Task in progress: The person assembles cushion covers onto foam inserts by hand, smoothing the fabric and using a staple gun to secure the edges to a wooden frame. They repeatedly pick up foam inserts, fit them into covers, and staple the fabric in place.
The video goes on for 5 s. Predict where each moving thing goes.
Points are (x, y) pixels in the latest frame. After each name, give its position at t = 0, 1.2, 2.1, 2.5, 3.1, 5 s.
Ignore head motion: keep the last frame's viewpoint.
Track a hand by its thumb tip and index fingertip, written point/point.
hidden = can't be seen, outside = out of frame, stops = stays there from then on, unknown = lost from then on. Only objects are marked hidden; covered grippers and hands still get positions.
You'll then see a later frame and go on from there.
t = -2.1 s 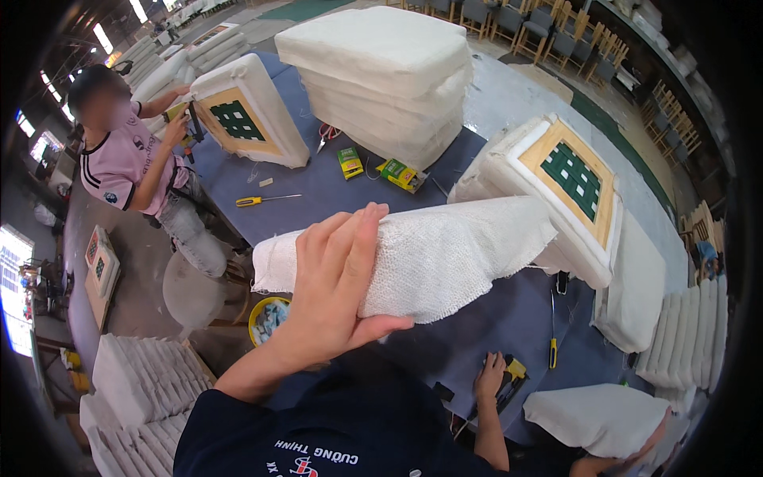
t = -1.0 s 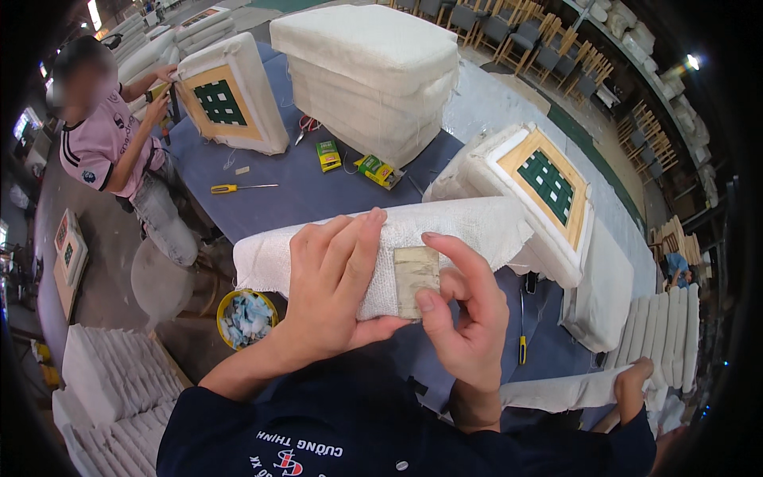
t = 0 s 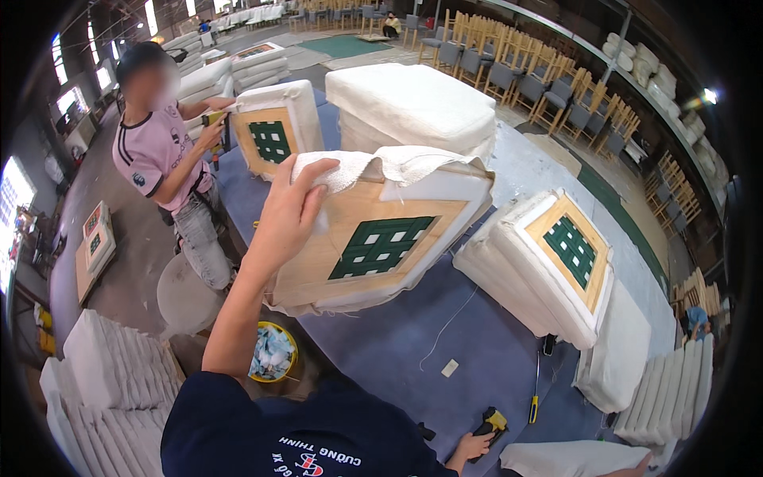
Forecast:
white fabric-covered seat cushion with wooden frame: (376, 233) (425, 259) (370, 310) (382, 234) (455, 315) (486, 307)
yellow and black staple gun: (489, 427) (437, 347) (491, 424) stops
left hand: (318, 190)/(331, 165) (376, 267)/(411, 235) (329, 322)/(354, 283) (263, 241)/(234, 186) (382, 223)/(379, 204) (479, 267)/(515, 231)
right hand: (471, 434)/(499, 435) (394, 343)/(411, 321) (433, 370)/(456, 357) (528, 345)/(531, 331) (489, 378)/(496, 369) outside

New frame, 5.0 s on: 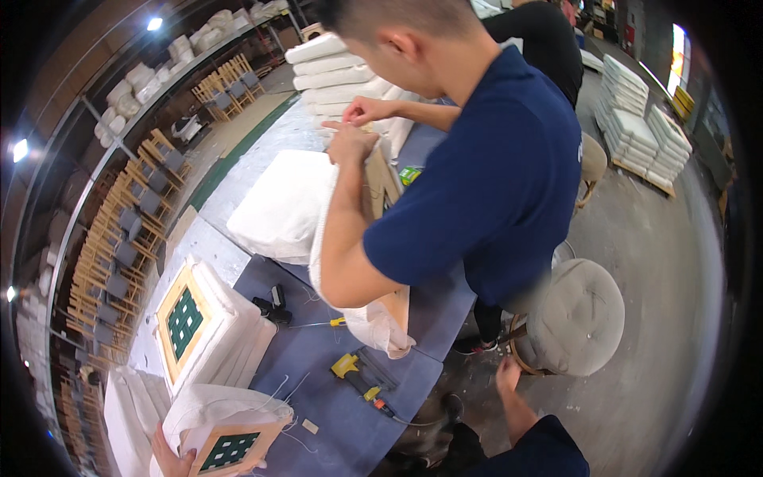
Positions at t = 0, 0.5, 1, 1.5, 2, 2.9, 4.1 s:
white fabric-covered seat cushion with wooden frame: (224, 432) (196, 440) (188, 455) (200, 465) (206, 468) (195, 464) (189, 464)
left hand: (189, 451)/(159, 426) (205, 443)/(167, 423) (206, 455)/(169, 432) outside/(169, 457) outside/(164, 473) outside/(161, 471) outside/(161, 473)
right hand: (502, 367)/(503, 366) (388, 434)/(397, 435) (216, 429)/(215, 437) (218, 410)/(221, 412) (223, 415)/(232, 424) (192, 402)/(189, 394) (192, 457)/(176, 431)

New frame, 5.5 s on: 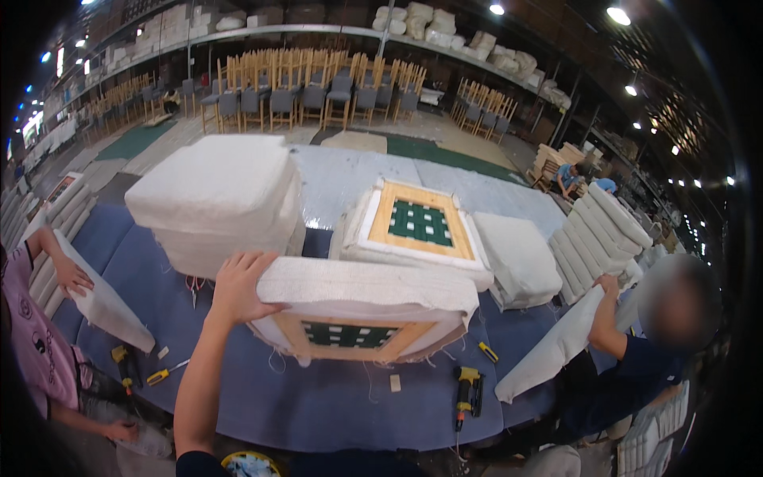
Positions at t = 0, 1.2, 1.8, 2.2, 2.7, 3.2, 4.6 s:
white fabric-covered seat cushion with wooden frame: (361, 310) (362, 317) (361, 320) (360, 320) (360, 320) (369, 321) (341, 316)
left hand: (282, 305)/(273, 257) (275, 311)/(273, 263) (276, 314)/(272, 267) (276, 315)/(273, 267) (276, 317)/(271, 268) (283, 316)/(274, 266) outside
right hand: (429, 450)/(428, 451) outside outside outside outside (412, 465)/(413, 472) (437, 326)/(466, 288)

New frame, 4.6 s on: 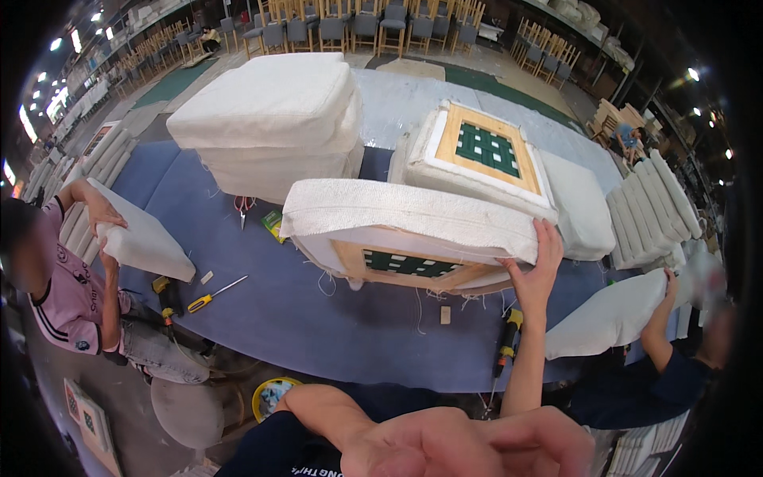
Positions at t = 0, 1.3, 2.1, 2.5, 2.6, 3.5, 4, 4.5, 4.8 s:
white fabric-covered seat cushion with wooden frame: (405, 236) (445, 265) (445, 233) (446, 223) (444, 220) (441, 228) (427, 220) stops
yellow and black staple gun: (510, 336) (510, 336) (510, 336) (510, 336) (510, 336) (510, 336) (511, 339) (522, 323) (545, 267)
left hand: (328, 459)/outside (472, 285)/(517, 238) (501, 248)/(533, 232) (507, 228)/(543, 216) (506, 228)/(542, 215) (525, 207)/(540, 187) (524, 211)/(531, 178) (523, 219)/(537, 186) (520, 224)/(540, 192)
right hand: (503, 259)/(538, 223) (533, 289)/(509, 286) (534, 264)/(521, 266) (535, 239)/(518, 247) (532, 237)/(516, 245) (523, 211)/(508, 219) (484, 336)/(506, 323) (515, 317)/(525, 313) (525, 266)/(528, 260)

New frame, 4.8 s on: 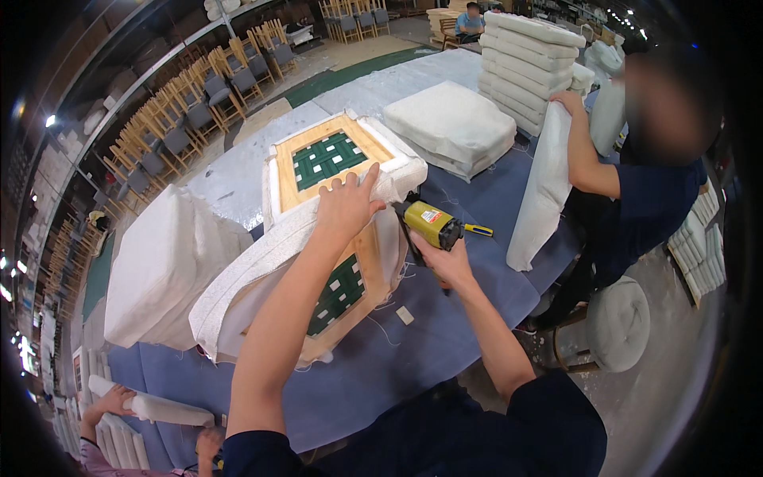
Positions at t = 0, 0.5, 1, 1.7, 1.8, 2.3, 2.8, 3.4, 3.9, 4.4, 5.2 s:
white fabric-covered seat cushion with wooden frame: (303, 280) (301, 283) (305, 284) (296, 284) (296, 283) (296, 282) (296, 280) (293, 289) (301, 284) (290, 290) (297, 286)
yellow and black staple gun: (429, 227) (406, 227) (377, 283) (384, 251) (397, 242) (380, 236) (357, 268) (370, 241) (352, 277) (351, 269) (342, 285)
left hand: (381, 207)/(375, 165) (367, 211)/(374, 165) (343, 188)/(350, 181) (353, 210)/(360, 175) (351, 212)/(363, 177) (346, 224)/(367, 180) (326, 204)/(331, 181) (337, 225)/(349, 186) (308, 205)/(316, 184) (318, 228)/(325, 194) (293, 214)/(300, 196)
right hand: (412, 240)/(416, 228) (390, 235)/(392, 226) (365, 293)/(371, 272) (371, 259)/(374, 250) (379, 252)/(381, 243) (371, 249)/(376, 240) (346, 281)/(355, 275) (361, 249)/(365, 240) (344, 285)/(351, 277) (345, 277)/(351, 272) (337, 291)/(345, 279)

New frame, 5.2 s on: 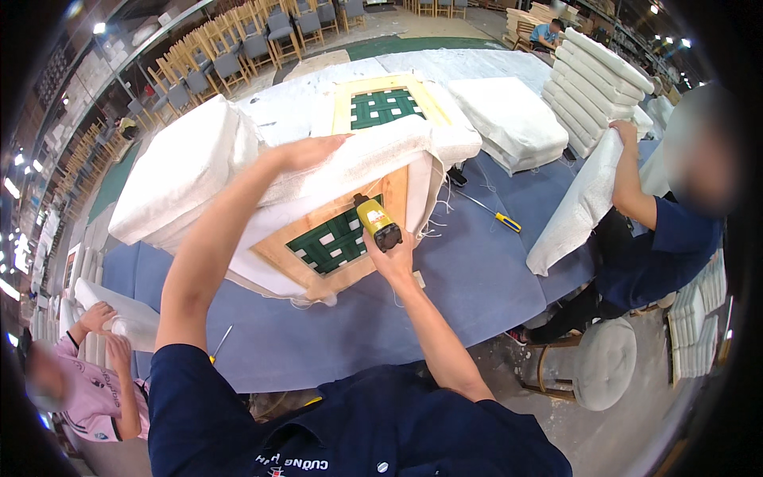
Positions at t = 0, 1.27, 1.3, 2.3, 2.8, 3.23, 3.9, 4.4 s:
white fabric-covered seat cushion with wooden frame: (328, 215) (321, 219) (321, 218) (317, 217) (318, 214) (316, 215) stops
yellow and black staple gun: (377, 223) (364, 218) (364, 214) (365, 214) (352, 230) (359, 231) (344, 233) (336, 225)
left hand: (347, 143)/(357, 130) (323, 151)/(335, 137) (326, 152)/(337, 137) (329, 188)/(345, 142) (305, 162)/(315, 146) (314, 195)/(330, 160) (295, 184)/(312, 153) (295, 198)/(309, 163)
right hand: (366, 231)/(377, 222) (350, 228)/(362, 221) (350, 227)/(361, 220) (347, 225)/(356, 222) (336, 247)/(350, 229) (339, 248)/(353, 224) (329, 247)/(340, 229) (321, 245)/(335, 224)

